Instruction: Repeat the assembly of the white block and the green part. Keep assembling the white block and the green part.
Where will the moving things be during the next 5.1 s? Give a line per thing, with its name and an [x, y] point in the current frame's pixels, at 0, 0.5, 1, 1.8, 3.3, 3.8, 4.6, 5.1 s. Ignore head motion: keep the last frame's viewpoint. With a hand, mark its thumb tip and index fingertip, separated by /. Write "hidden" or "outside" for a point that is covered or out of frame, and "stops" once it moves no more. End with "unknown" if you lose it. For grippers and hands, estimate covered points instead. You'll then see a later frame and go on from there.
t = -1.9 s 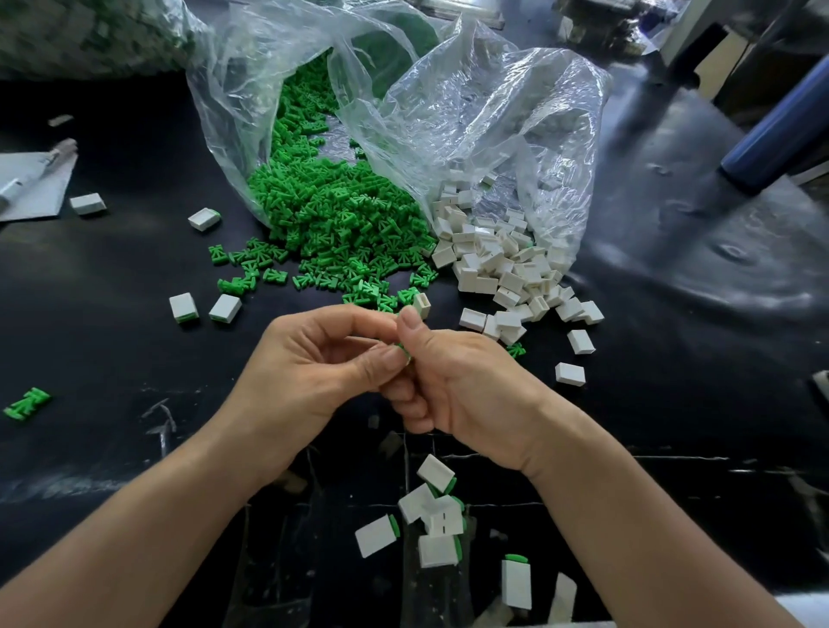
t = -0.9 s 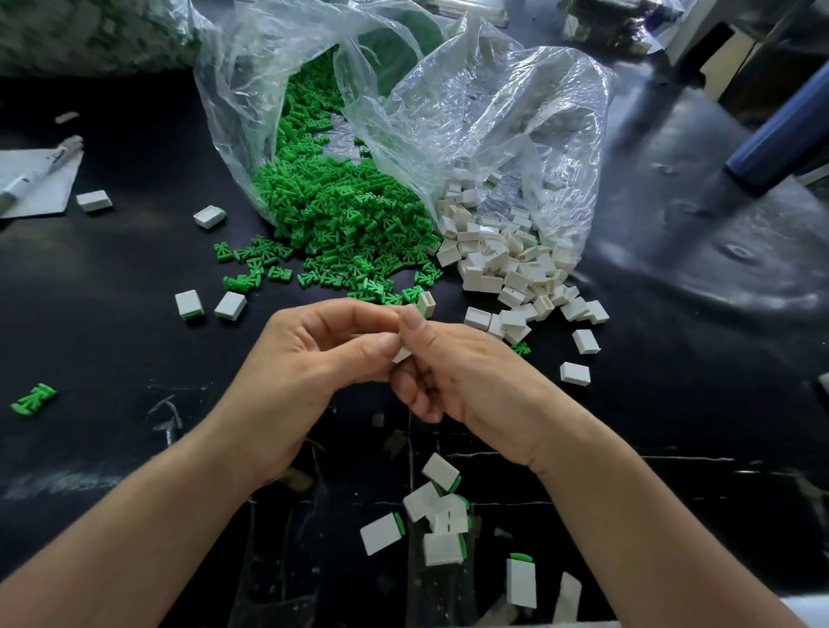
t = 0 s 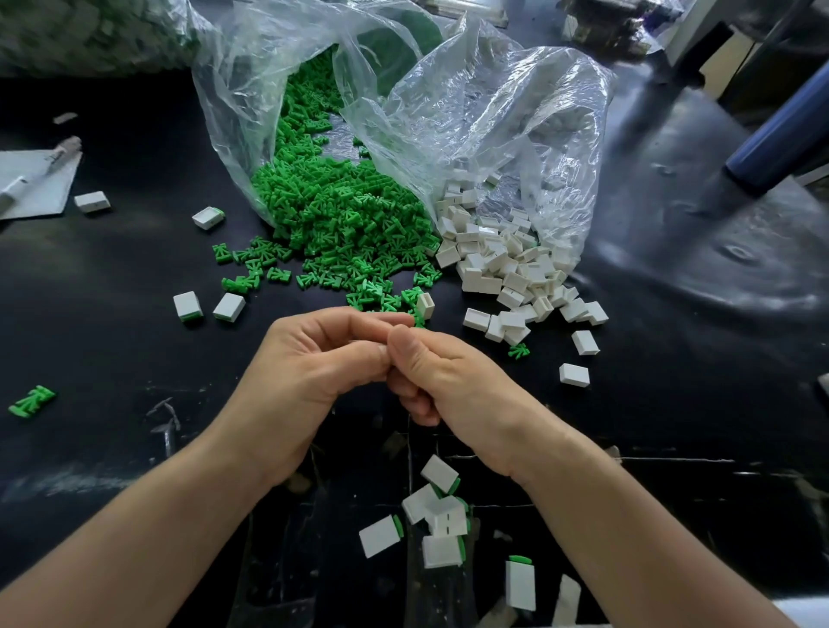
white block with green insert: hidden hidden hidden [416, 478] [408, 458] stops
white block: [426, 304] [426, 304] [426, 304] [426, 304] [385, 342] stops
green plastic clip: hidden hidden hidden hidden [422, 332] [435, 321] [399, 335] [395, 339]
left hand: [397, 359]/[414, 359] [396, 359]/[415, 354] [390, 359]/[410, 359] [461, 453]/[461, 454] [394, 355]/[398, 339] [396, 362]/[405, 346] [400, 356]/[400, 343] [401, 353]/[402, 342]
right hand: [379, 323]/[378, 379] [376, 325]/[375, 377] [379, 316]/[377, 384] [432, 320]/[411, 267] [420, 334]/[407, 309] [427, 321]/[418, 307] [397, 330]/[398, 329] [392, 341]/[385, 342]

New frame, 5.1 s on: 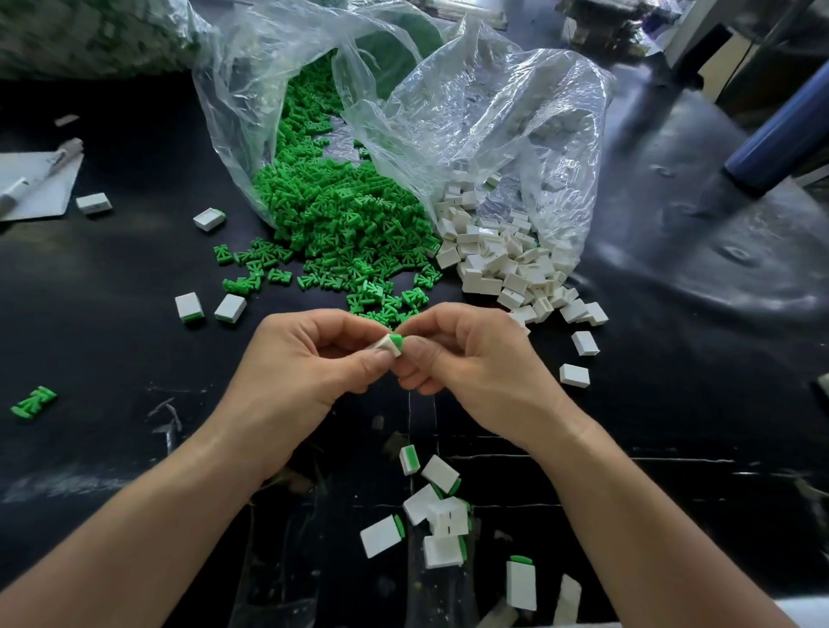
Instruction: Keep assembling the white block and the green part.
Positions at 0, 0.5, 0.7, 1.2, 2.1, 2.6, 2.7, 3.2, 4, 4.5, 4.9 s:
white block: [387, 347] [389, 354] [390, 371] [390, 393] [398, 346] [391, 350] [391, 350] [395, 351] [394, 348] [393, 350] hidden
green plastic clip: [396, 341] [399, 349] [401, 370] [400, 390] [409, 344] [404, 337] [403, 336] [397, 329] [391, 334] hidden hidden
left hand: [402, 355]/[403, 344] [404, 368]/[406, 357] [401, 384]/[406, 380] [395, 397]/[400, 402] [413, 361]/[424, 337] [410, 369]/[424, 349] [410, 367]/[424, 348] [423, 362]/[426, 334] [382, 346]/[415, 334] [413, 375]/[427, 343] [390, 360]/[419, 343]
right hand: [393, 343]/[387, 345] [403, 349]/[415, 377] [404, 363]/[419, 383] [400, 382]/[417, 395] [409, 297]/[369, 377] [398, 319]/[369, 373] [397, 317]/[368, 373] [393, 316]/[355, 379] [395, 317]/[348, 356] [386, 325]/[362, 376] [381, 326]/[344, 346]

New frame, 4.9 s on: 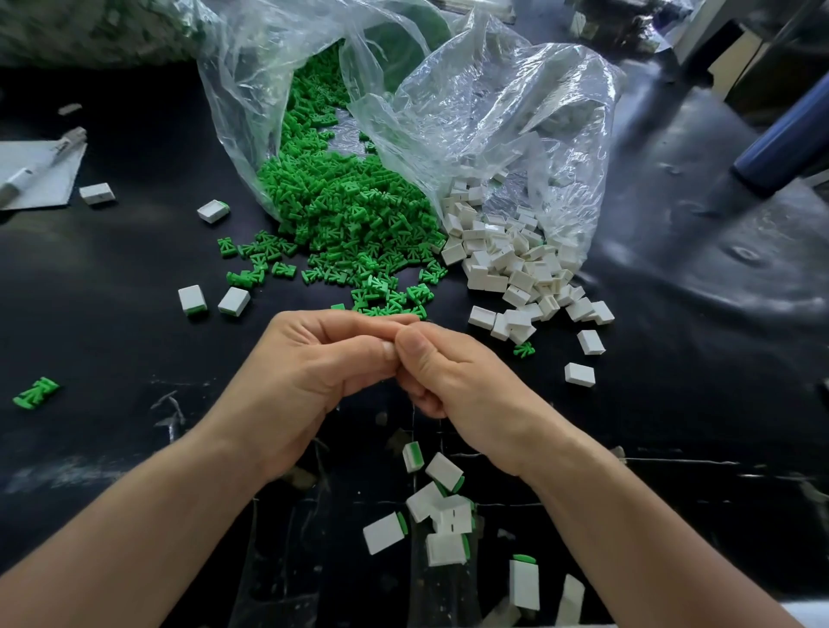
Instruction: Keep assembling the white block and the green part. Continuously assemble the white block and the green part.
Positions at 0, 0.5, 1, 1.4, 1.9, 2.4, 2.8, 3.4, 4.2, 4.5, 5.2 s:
white block: hidden hidden hidden hidden [404, 352] [416, 379] [479, 486] stops
green plastic clip: hidden hidden hidden hidden [402, 338] [426, 363] hidden hidden hidden hidden hidden
white block: [482, 317] [482, 317] [482, 317] [482, 317] [482, 317] [483, 315] [483, 313] [394, 338] [406, 355] [396, 344] [397, 345]
green plastic clip: hidden hidden hidden hidden hidden hidden hidden hidden [432, 334] [439, 321] [413, 339]
left hand: [396, 356]/[425, 339] [398, 361]/[426, 342] [408, 365]/[422, 344] [393, 358]/[425, 345] [405, 353]/[428, 333] [422, 371]/[431, 362] [432, 373]/[440, 376] [409, 355]/[408, 348] [424, 377]/[415, 370] [414, 357]/[405, 342] [411, 353]/[410, 346]
right hand: [386, 321]/[349, 341] [384, 328]/[351, 345] [380, 328]/[357, 352] [383, 324]/[365, 356] [401, 307]/[358, 351] [467, 294]/[465, 297] [474, 313]/[476, 291] [396, 346]/[406, 321] [425, 330]/[429, 320] [434, 321]/[445, 319] [404, 345]/[396, 333]

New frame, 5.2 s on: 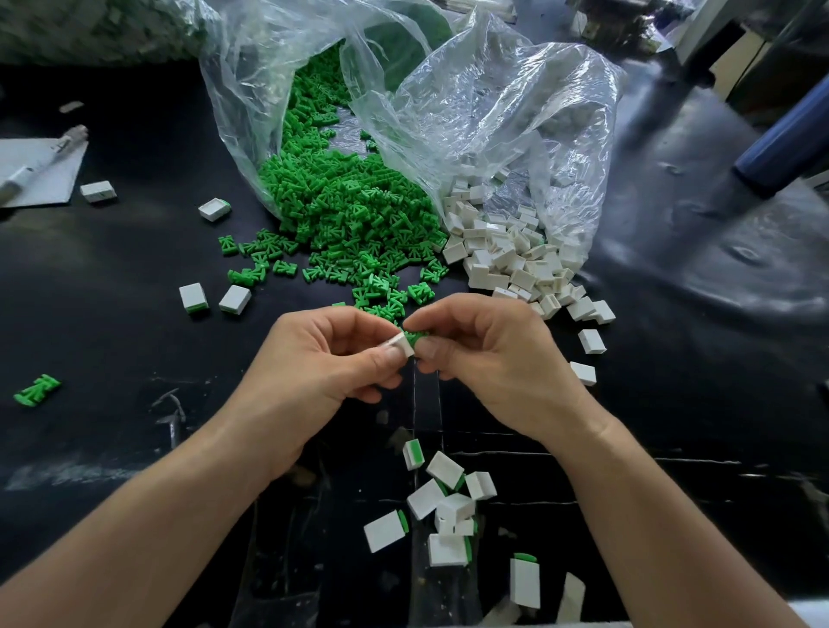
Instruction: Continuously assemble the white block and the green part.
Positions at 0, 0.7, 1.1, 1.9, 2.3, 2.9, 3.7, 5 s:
white block: [399, 344] [399, 353] [401, 375] [406, 331] [403, 339] [399, 340] [394, 341] [400, 351]
green plastic clip: [414, 338] [410, 345] [411, 374] [420, 321] [409, 334] [408, 328] [404, 338] hidden
left hand: [412, 352]/[411, 345] [414, 365]/[414, 366] [408, 380]/[413, 396] [424, 348]/[439, 336] [415, 355]/[431, 343] [416, 346]/[430, 336] [415, 357]/[431, 339] [414, 350]/[444, 329]
right hand: [405, 344]/[398, 333] [411, 341]/[425, 371] [410, 363]/[428, 378] [434, 280]/[370, 379] [412, 303]/[373, 389] [413, 292]/[353, 366] [401, 307]/[346, 383] [402, 316]/[359, 360]

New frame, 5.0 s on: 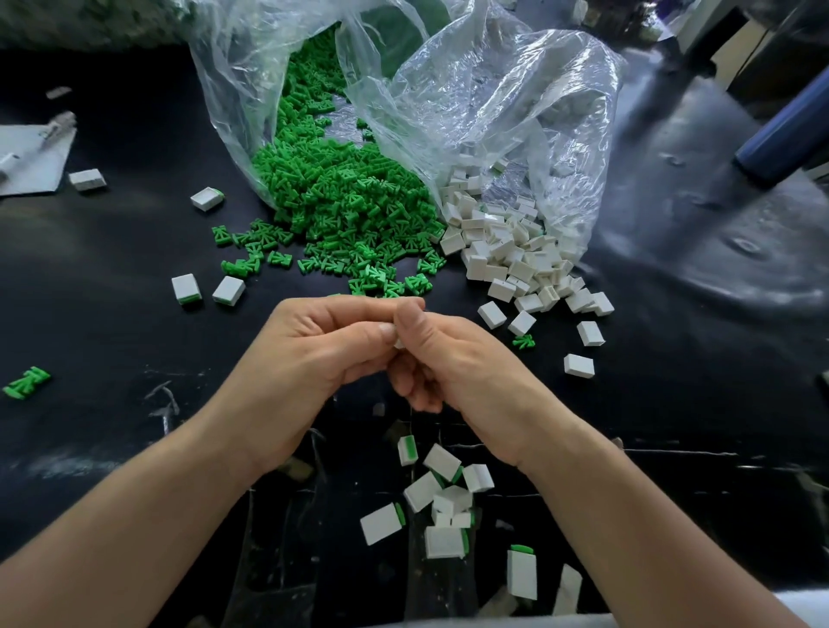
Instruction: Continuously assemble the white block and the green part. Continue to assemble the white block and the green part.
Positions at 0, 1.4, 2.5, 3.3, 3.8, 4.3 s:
white block: [396, 342] hidden hidden [413, 360] [474, 474] [474, 474]
green plastic clip: hidden hidden hidden [425, 344] [458, 474] [458, 474]
white block: [492, 315] [492, 315] [492, 315] [492, 315] [491, 316] [414, 329]
left hand: [411, 341]/[442, 320] [390, 336]/[429, 322] [392, 338]/[436, 322] [422, 351]/[432, 340] [464, 396]/[467, 393] [406, 336]/[401, 305]
right hand: [399, 306]/[355, 351] [393, 312]/[366, 352] [384, 302]/[366, 361] [505, 259]/[501, 275] [478, 310]/[481, 293] [411, 340]/[411, 303]

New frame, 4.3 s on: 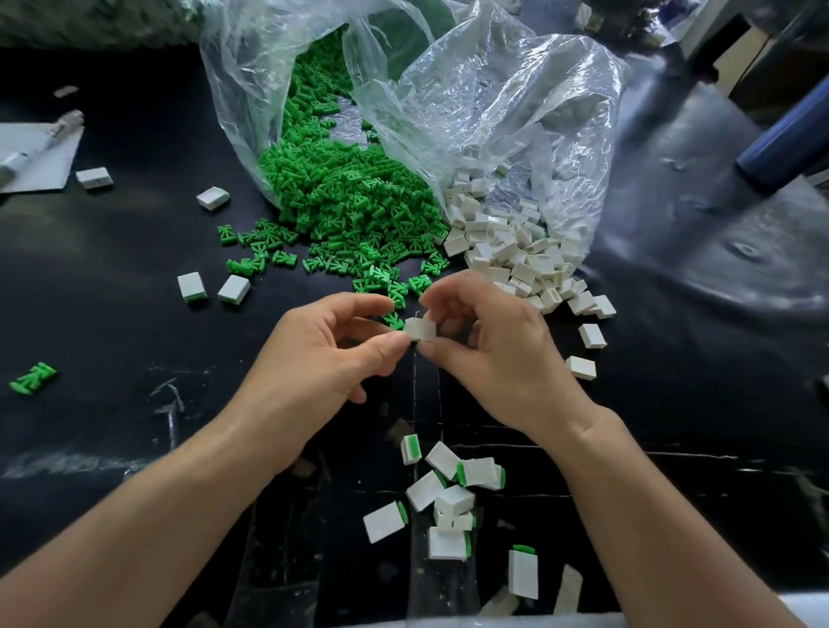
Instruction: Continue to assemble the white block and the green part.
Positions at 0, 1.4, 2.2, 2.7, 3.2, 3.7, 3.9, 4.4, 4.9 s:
white block: [420, 329] [390, 339] [392, 330] [394, 336] [398, 336] [404, 361] [405, 363] [411, 329] [414, 337]
green plastic clip: hidden [425, 312] [426, 312] [410, 333] [411, 336] [413, 360] [415, 353] [424, 330] [419, 330]
left hand: [411, 336]/[405, 305] [420, 355]/[405, 344] [415, 350]/[407, 337] [420, 350]/[425, 340] [419, 350]/[424, 349] [421, 375]/[423, 383] [417, 378]/[423, 382] [424, 350]/[439, 340] [421, 341]/[441, 336]
right hand: [415, 340]/[415, 304] [402, 321]/[414, 314] [421, 317]/[424, 304] [402, 335]/[404, 329] [409, 332]/[415, 349] [410, 355]/[421, 370] [411, 358]/[421, 375] [427, 284]/[370, 375] [408, 283]/[347, 349]

